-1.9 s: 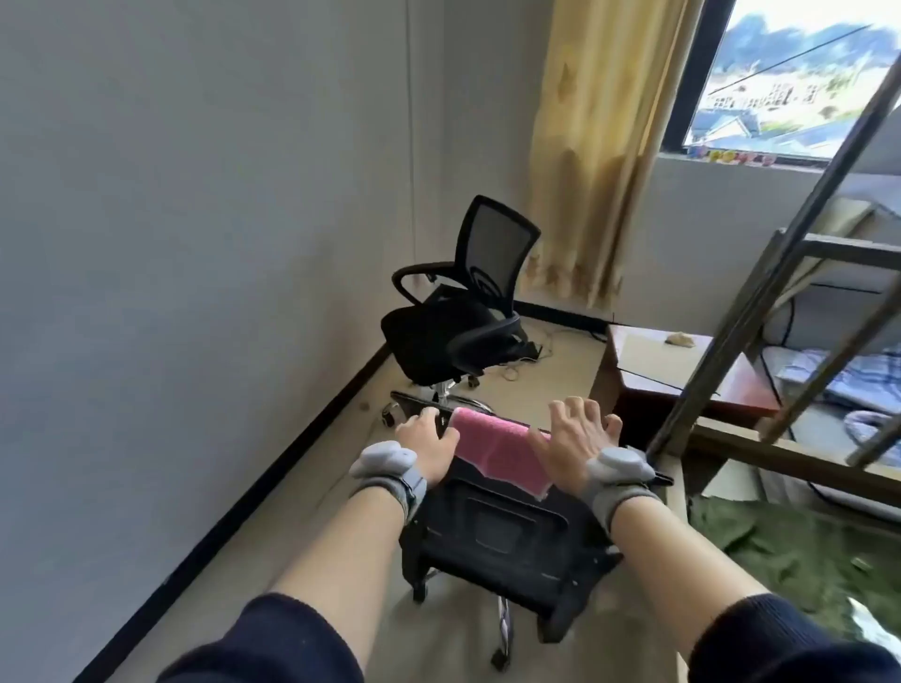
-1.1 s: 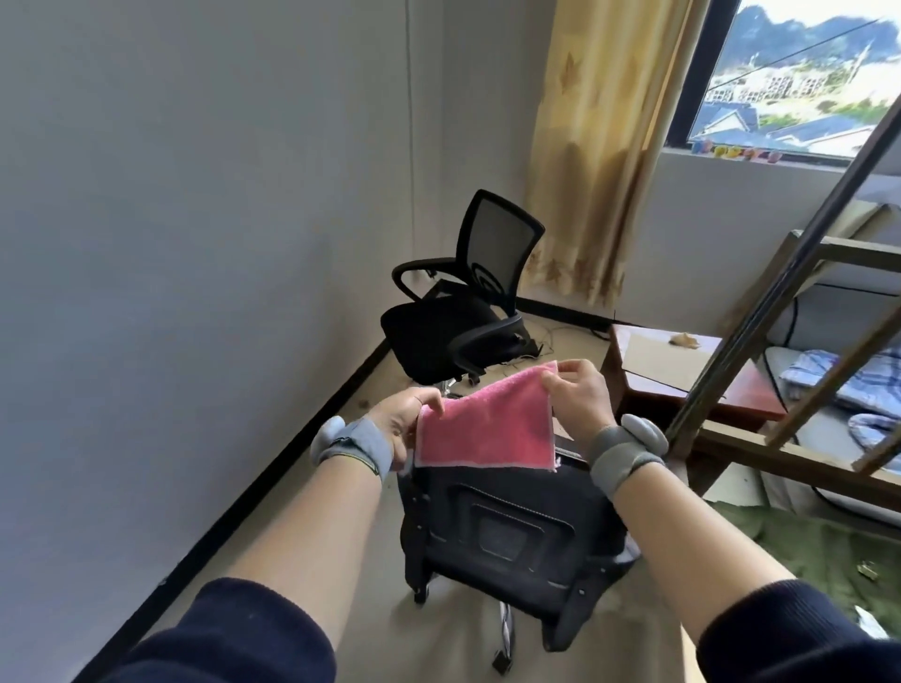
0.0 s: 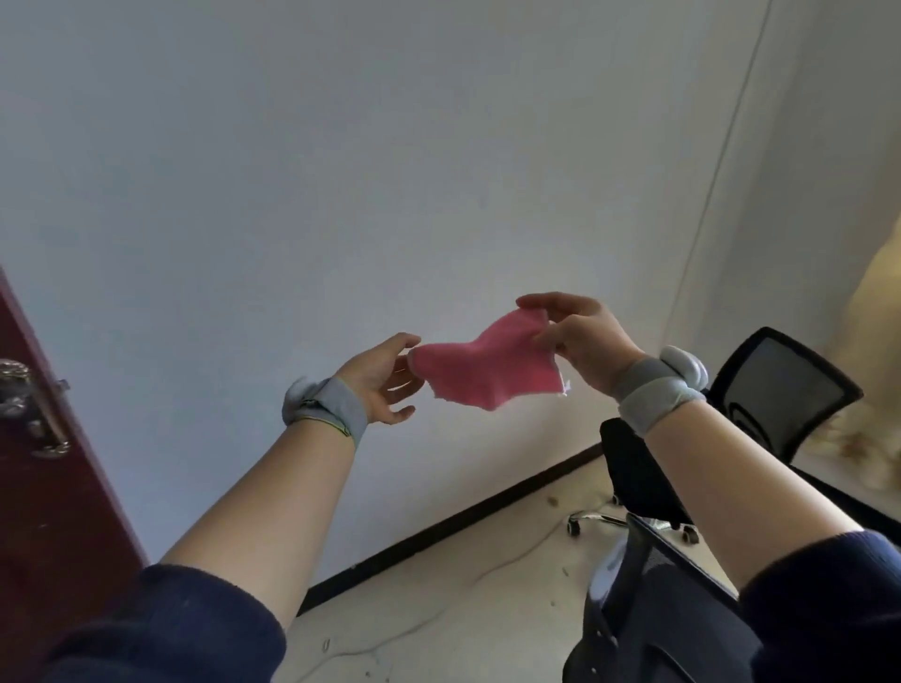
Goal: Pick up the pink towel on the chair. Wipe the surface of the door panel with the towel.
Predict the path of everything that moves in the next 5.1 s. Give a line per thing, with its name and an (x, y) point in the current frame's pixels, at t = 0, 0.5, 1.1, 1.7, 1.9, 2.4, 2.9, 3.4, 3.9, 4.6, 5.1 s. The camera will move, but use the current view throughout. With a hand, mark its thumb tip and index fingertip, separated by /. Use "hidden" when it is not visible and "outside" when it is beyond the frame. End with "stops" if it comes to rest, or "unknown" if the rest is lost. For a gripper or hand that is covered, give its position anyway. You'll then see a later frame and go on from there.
pink towel: (490, 366) (415, 365) (229, 396) (26, 408) outside outside outside outside outside outside outside
left hand: (425, 344)/(421, 360) (363, 312)/(365, 325) (217, 296)/(213, 309) outside outside outside outside outside outside outside outside
right hand: (541, 349)/(516, 310) (484, 363)/(474, 360) (242, 381)/(243, 380) (60, 397)/(63, 362) (11, 385)/(15, 376) outside outside outside outside outside outside

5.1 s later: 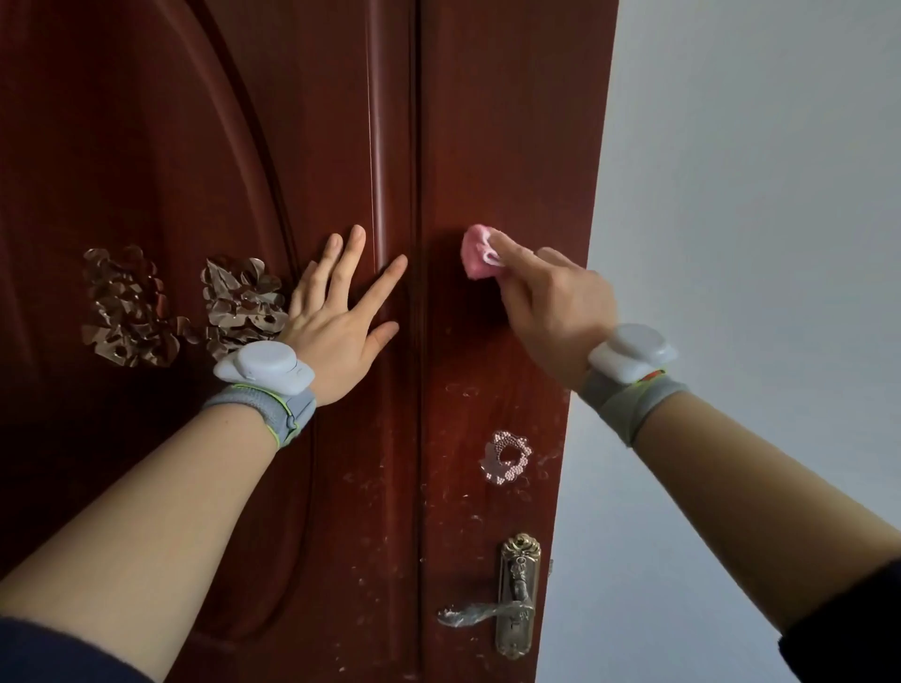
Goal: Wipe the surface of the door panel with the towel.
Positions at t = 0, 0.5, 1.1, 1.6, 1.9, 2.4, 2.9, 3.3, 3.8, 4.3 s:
pink towel: (483, 253) (424, 301) (383, 418) (428, 338) (523, 333) (542, 392) (473, 420) (444, 432) (415, 450) (381, 444)
left hand: (393, 322)/(398, 253) (379, 329)/(372, 237) (364, 331)/(370, 237) (392, 318)/(365, 238) (408, 319)/(364, 255) (410, 318)/(363, 254) (404, 333)/(365, 266) (390, 355)/(358, 283) (379, 367)/(355, 295) (332, 378)/(310, 298)
right hand: (497, 276)/(478, 226) (441, 319)/(420, 277) (403, 402)/(367, 397) (444, 352)/(427, 317) (546, 342)/(530, 311) (563, 404)/(544, 375) (494, 426)/(464, 394) (463, 438)/(433, 409) (437, 451)/(405, 423) (401, 440)/(369, 408)

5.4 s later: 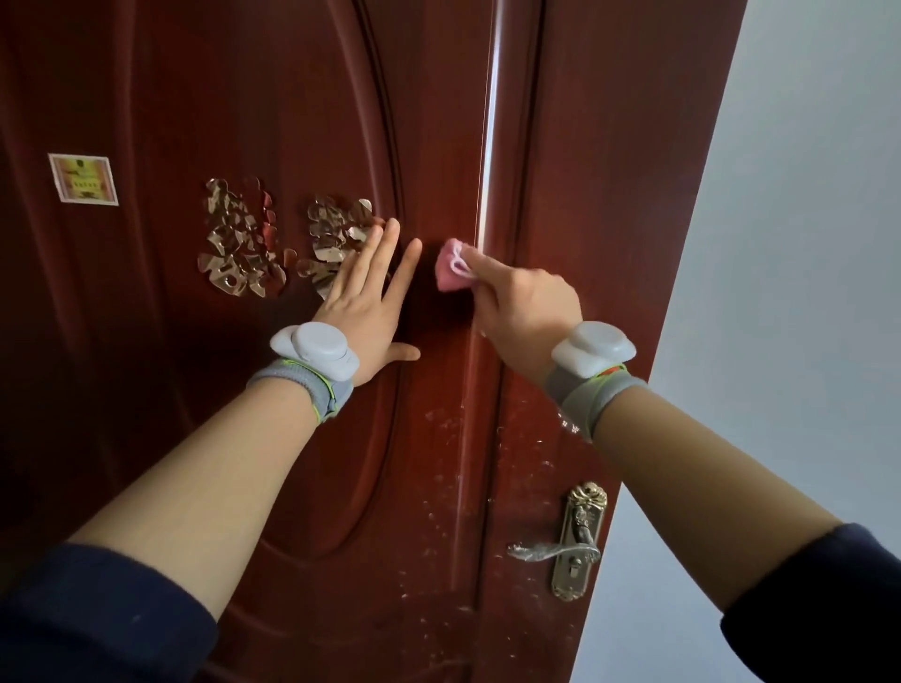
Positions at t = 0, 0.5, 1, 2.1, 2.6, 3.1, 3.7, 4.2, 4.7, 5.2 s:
pink towel: (455, 266) (484, 305) (452, 394) (502, 414) (495, 434) (517, 415) (625, 371) (603, 411) (560, 461) (524, 496)
left hand: (416, 358)/(411, 241) (409, 348)/(416, 259) (416, 347)/(420, 270) (475, 343)/(427, 279) (477, 342)/(427, 277) (475, 344)/(430, 280) (494, 341)/(451, 289) (496, 340)/(452, 289) (495, 342)/(455, 290) (469, 379)/(450, 317)
right hand: (475, 283)/(449, 240) (506, 318)/(484, 276) (470, 398)/(439, 365) (526, 413)/(492, 386) (518, 433)/(486, 410) (542, 426)/(516, 395) (645, 387)/(625, 355) (619, 426)/(602, 398) (581, 476)/(554, 448) (540, 494)/(508, 469)

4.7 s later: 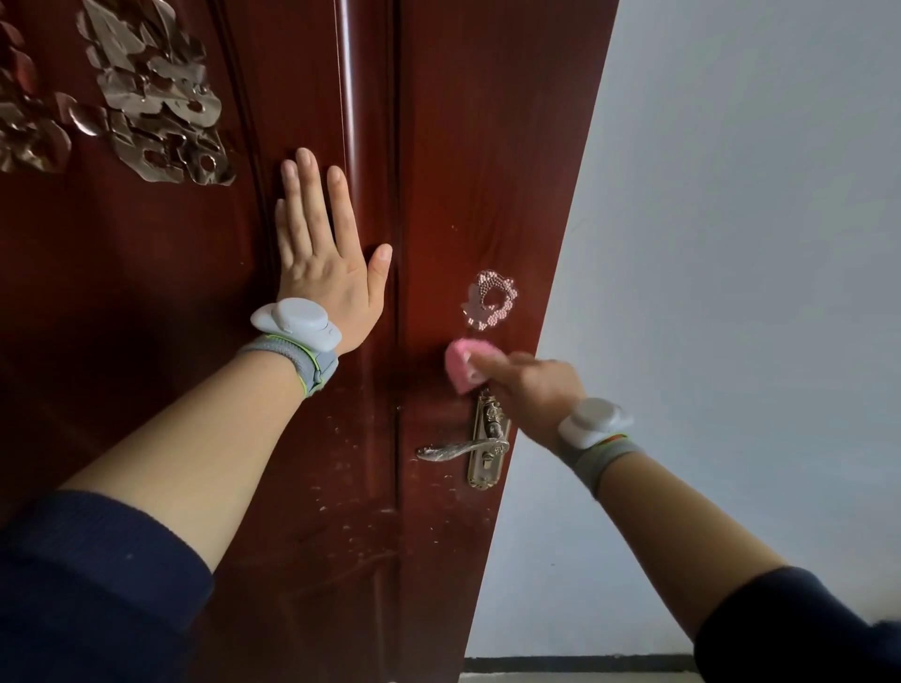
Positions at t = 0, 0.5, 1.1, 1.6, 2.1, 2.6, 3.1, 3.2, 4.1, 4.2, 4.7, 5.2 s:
pink towel: (469, 365) (432, 403) (389, 379) (358, 356) (342, 357) (326, 371) (345, 414) (351, 437) (466, 392) (457, 395) (495, 427) (478, 434)
left hand: (385, 233)/(326, 164) (360, 280)/(326, 202) (361, 283)/(330, 205) (330, 301)/(322, 230) (329, 301)/(323, 229) (330, 299)/(322, 229) (329, 301)/(323, 229) (329, 301)/(322, 230) (387, 306)/(320, 242) stops
right hand: (491, 378)/(463, 351) (449, 400)/(414, 378) (401, 368)/(374, 358) (382, 360)/(352, 334) (368, 364)/(339, 336) (347, 375)/(319, 346) (364, 414)/(328, 395) (365, 427)/(330, 412) (488, 407)/(456, 382) (479, 387)/(444, 371) (515, 421)/(494, 427) (478, 424)/(468, 434)

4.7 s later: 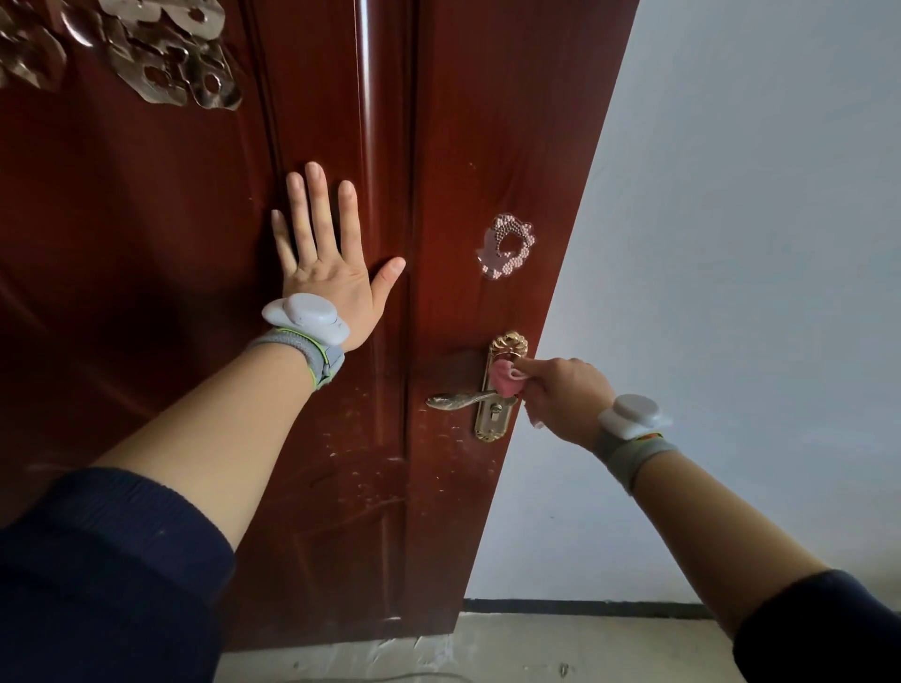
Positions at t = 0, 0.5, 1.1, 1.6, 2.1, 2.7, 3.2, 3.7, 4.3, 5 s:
pink towel: (507, 377) (490, 382) (475, 384) (406, 406) (441, 396) (437, 397) (524, 405) (477, 430) (481, 372) (420, 344)
left hand: (401, 249)/(338, 178) (402, 250)/(338, 178) (402, 251)/(340, 180) (402, 252)/(341, 179) (401, 256)/(342, 183) (400, 256)/(343, 183) (399, 256)/(342, 182) (401, 258)/(346, 184) (401, 257)/(344, 186) (379, 275)/(346, 201)
right hand: (527, 371)/(506, 377) (491, 372)/(480, 382) (483, 406)/(477, 402) (420, 417)/(391, 402) (458, 398)/(427, 377) (446, 395)/(426, 393) (535, 418)/(516, 416) (474, 445)/(464, 437) (486, 386)/(469, 364) (438, 359)/(414, 323)

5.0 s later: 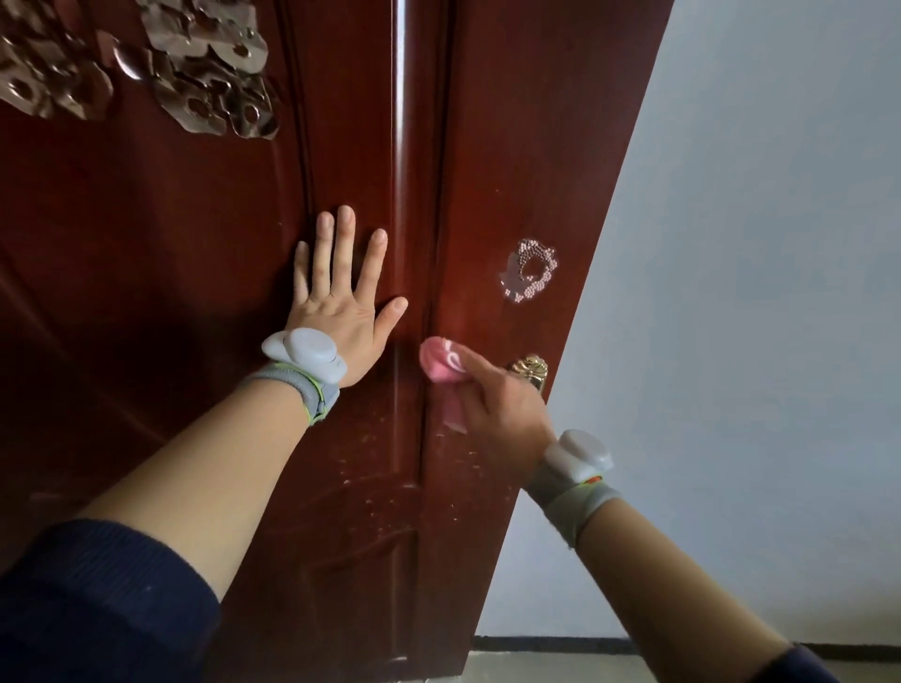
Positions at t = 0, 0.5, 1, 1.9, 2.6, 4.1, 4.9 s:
pink towel: (443, 363) (431, 330) (479, 344) (447, 369) (467, 404) (391, 408) (373, 388)
left hand: (401, 294)/(372, 222) (363, 343)/(351, 281) (346, 378)/(327, 334) (339, 388)/(325, 350) (330, 410)/(325, 357) (315, 414)/(314, 378) (317, 415)/(311, 381)
right hand: (461, 379)/(436, 343) (451, 334)/(435, 305) (469, 349)/(481, 342) (458, 379)/(455, 373) (497, 441)/(490, 434) (426, 447)/(422, 424) (410, 421)/(383, 383)

